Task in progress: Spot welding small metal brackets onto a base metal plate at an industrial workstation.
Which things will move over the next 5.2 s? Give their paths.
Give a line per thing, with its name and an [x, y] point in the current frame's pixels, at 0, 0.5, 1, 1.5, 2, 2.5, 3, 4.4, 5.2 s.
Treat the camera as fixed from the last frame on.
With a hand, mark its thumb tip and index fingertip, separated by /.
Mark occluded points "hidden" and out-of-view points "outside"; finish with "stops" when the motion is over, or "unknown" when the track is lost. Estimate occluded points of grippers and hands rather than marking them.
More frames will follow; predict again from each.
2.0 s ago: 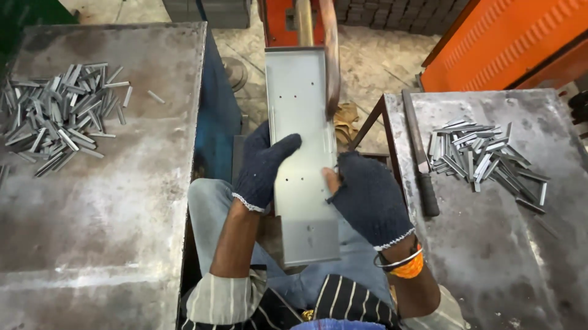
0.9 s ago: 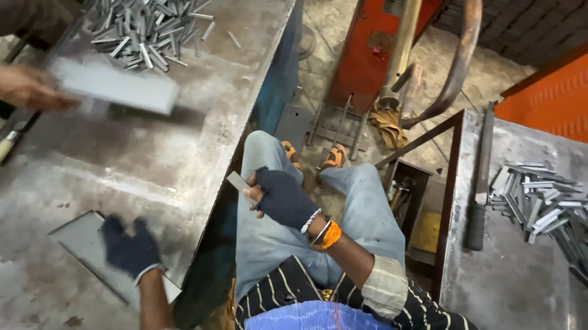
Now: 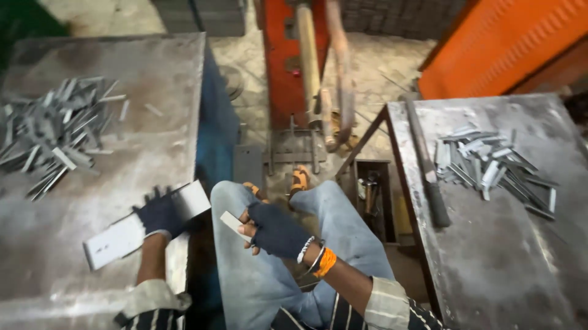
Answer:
grey metal base plate: [147, 225] [195, 213] [278, 203] [473, 242] [451, 210] [478, 209] [485, 242] [543, 273] [450, 237]
small flat metal spacer strip: [233, 224] [251, 202] [279, 182] [428, 191] [464, 165] [362, 206] [340, 216] [361, 191] hidden
small metal bracket: hidden hidden hidden hidden hidden [357, 192] [333, 203] [353, 165] [347, 153]
left hand: [192, 220]/[170, 188] [198, 220]/[170, 205] [232, 173]/[228, 167] [347, 198]/[347, 190] [332, 180]/[335, 178] [341, 201]/[342, 192] [319, 210]/[319, 203] [321, 191]/[315, 172] [315, 178]/[313, 160]
right hand: [240, 227]/[242, 226] [257, 206]/[255, 204] [274, 188]/[280, 191] [418, 192]/[431, 196] [466, 175]/[471, 170] [362, 210]/[368, 202] [342, 214]/[342, 209] [354, 187]/[357, 174] [350, 180]/[359, 182]

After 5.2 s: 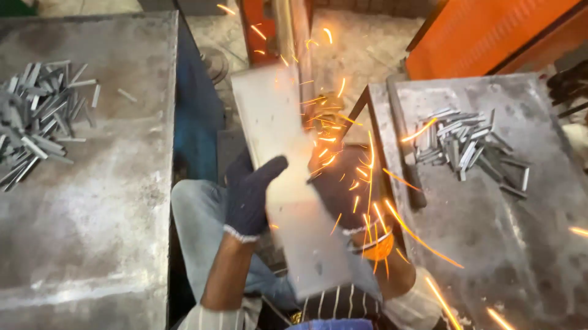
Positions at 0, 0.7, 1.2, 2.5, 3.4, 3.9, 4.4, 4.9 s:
grey metal base plate: [289, 179] [276, 133] [278, 157] outside hidden hidden hidden hidden
long file with black handle: [405, 142] [405, 142] [405, 142] [405, 142] [405, 142] [404, 133] [383, 120] [298, 153]
small flat metal spacer strip: hidden hidden hidden [129, 291] hidden hidden hidden [327, 207]
small metal bracket: [308, 132] [304, 122] [305, 143] outside hidden hidden hidden hidden
left hand: [279, 159]/[277, 142] [265, 108]/[268, 98] [271, 134]/[272, 122] outside [344, 156]/[343, 150] [359, 155]/[359, 150] [270, 137]/[273, 141] [273, 83]/[289, 78]
right hand: [312, 158]/[321, 160] [308, 155]/[314, 149] [310, 180]/[314, 173] [138, 295]/[139, 290] [395, 150]/[399, 151] [409, 156]/[417, 157] [383, 162]/[393, 145] [318, 212]/[330, 175]

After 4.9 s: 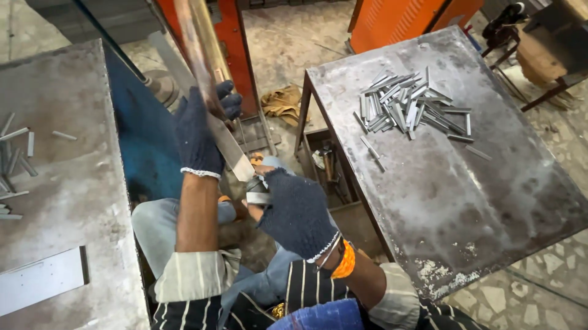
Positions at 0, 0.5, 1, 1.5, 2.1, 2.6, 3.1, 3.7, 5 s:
long file with black handle: [230, 151] [235, 147] [235, 143] [247, 206] [245, 167] [253, 167] [251, 170] [249, 157] [260, 160]
small flat metal spacer strip: [258, 197] [263, 204] [255, 164] [264, 224] hidden hidden hidden hidden hidden
left hand: [189, 87]/[208, 79] [196, 87]/[216, 75] [202, 62]/[222, 54] [212, 120]/[235, 110] [205, 84]/[231, 83] [212, 89]/[235, 84] [215, 92]/[231, 88] [206, 79]/[228, 75] [191, 92]/[203, 92]
right hand: [251, 204]/[255, 166] [253, 210]/[258, 174] [232, 172]/[231, 178] [247, 225]/[246, 233] [248, 190]/[243, 201] [255, 185]/[251, 198] [251, 188]/[246, 204] [252, 173]/[247, 188] [304, 207]/[290, 179]

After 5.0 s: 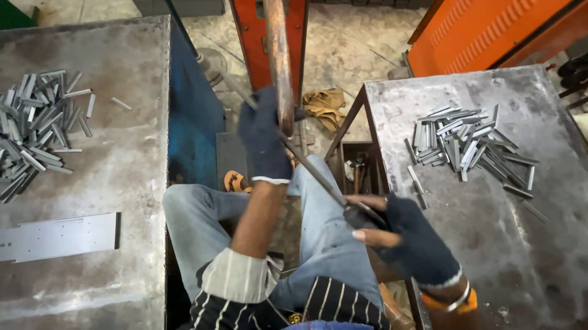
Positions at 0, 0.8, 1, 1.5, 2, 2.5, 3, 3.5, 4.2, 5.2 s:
grey metal base plate: hidden hidden hidden hidden hidden hidden hidden [93, 202] [93, 202] [65, 208]
long file with black handle: [317, 176] [294, 154] [296, 162] [307, 162] [307, 175] [307, 168] [389, 173] [396, 146] stops
small flat metal spacer strip: hidden [333, 177] [334, 182] [337, 197] hidden hidden hidden hidden [241, 210] [223, 218]
left hand: [266, 93]/[276, 94] [265, 60]/[270, 77] [260, 69]/[265, 94] [279, 69]/[292, 63] [284, 88]/[304, 86] [286, 88]/[300, 86] [281, 141]/[287, 146] [322, 178]/[328, 175] [154, 187]/[154, 182] [107, 197]/[86, 187]
right hand: [356, 240]/[345, 204] [313, 192]/[310, 173] [323, 205]/[316, 190] [315, 195]/[295, 201] [304, 185]/[295, 205] [310, 198]/[300, 198] [386, 174]/[390, 186] [398, 165]/[408, 163] [231, 212]/[240, 206] [214, 223]/[223, 219]

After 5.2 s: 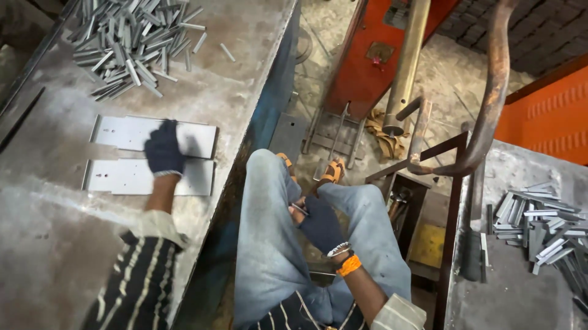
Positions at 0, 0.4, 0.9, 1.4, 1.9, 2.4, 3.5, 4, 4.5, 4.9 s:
grey metal base plate: [154, 137] [153, 140] [164, 112] [370, 212] [414, 236] [415, 238] [445, 263] [468, 257] [475, 256] [472, 201]
small flat metal spacer strip: [300, 209] [308, 206] [315, 202] [501, 241] [509, 264] [404, 245] [447, 249] [466, 224] hidden hidden
small metal bracket: hidden hidden hidden hidden hidden [395, 226] [448, 218] [467, 199] [477, 195] [467, 178]
left hand: [187, 139]/[173, 122] [163, 129]/[176, 120] [160, 117]/[147, 121] [342, 186]/[342, 176] [372, 197]/[372, 186] [378, 221]/[377, 208] [407, 235]/[397, 208] [424, 209]/[419, 180] [433, 208]/[428, 182] [431, 153]/[432, 135]
right hand: [291, 210]/[297, 208] [301, 206]/[308, 205] [307, 201]/[316, 199] [488, 246]/[498, 253] [505, 261]/[517, 270] [392, 248]/[406, 239] [443, 241]/[456, 214] [457, 220]/[466, 229] [471, 220]/[475, 225] [464, 215]/[468, 216]

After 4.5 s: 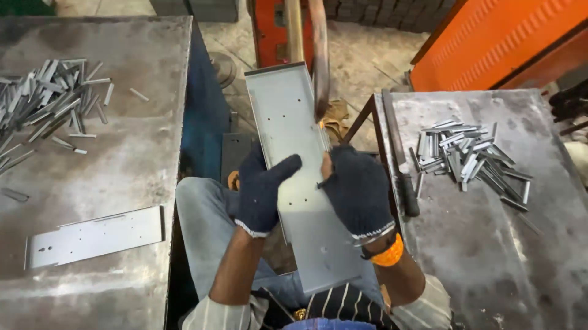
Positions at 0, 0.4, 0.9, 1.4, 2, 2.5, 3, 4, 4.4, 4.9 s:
grey metal base plate: [94, 237] [94, 237] [94, 237] [94, 237] [94, 237] [94, 237] [132, 221] [218, 196] [288, 214] [293, 193]
grey metal base plate: [301, 179] [286, 138] [287, 152] [232, 192] outside outside stops
small flat metal spacer strip: hidden hidden hidden hidden [184, 286] [203, 267] [214, 258] [415, 182] [429, 179] [307, 203]
small metal bracket: [322, 138] [314, 127] [315, 143] [173, 257] outside hidden hidden hidden hidden hidden
small metal bracket: [420, 185] [420, 185] [420, 185] [420, 185] [420, 185] [420, 185] [420, 185] [420, 185] [397, 186] [357, 188]
left hand: [296, 160]/[291, 142] [281, 118]/[281, 105] [285, 131]/[285, 116] [229, 176]/[223, 159] outside [119, 251]/[101, 247] [170, 222]/[132, 195] [213, 165]/[206, 172] [274, 185]/[276, 182] [294, 192]/[296, 188]
right hand: [325, 158]/[333, 162] [320, 157]/[324, 157] [321, 177]/[323, 174] [262, 187]/[279, 192] [193, 291]/[206, 281] [212, 272]/[224, 266] [220, 264]/[232, 259] [403, 187]/[413, 191] [428, 184]/[436, 185] [308, 207]/[313, 196]

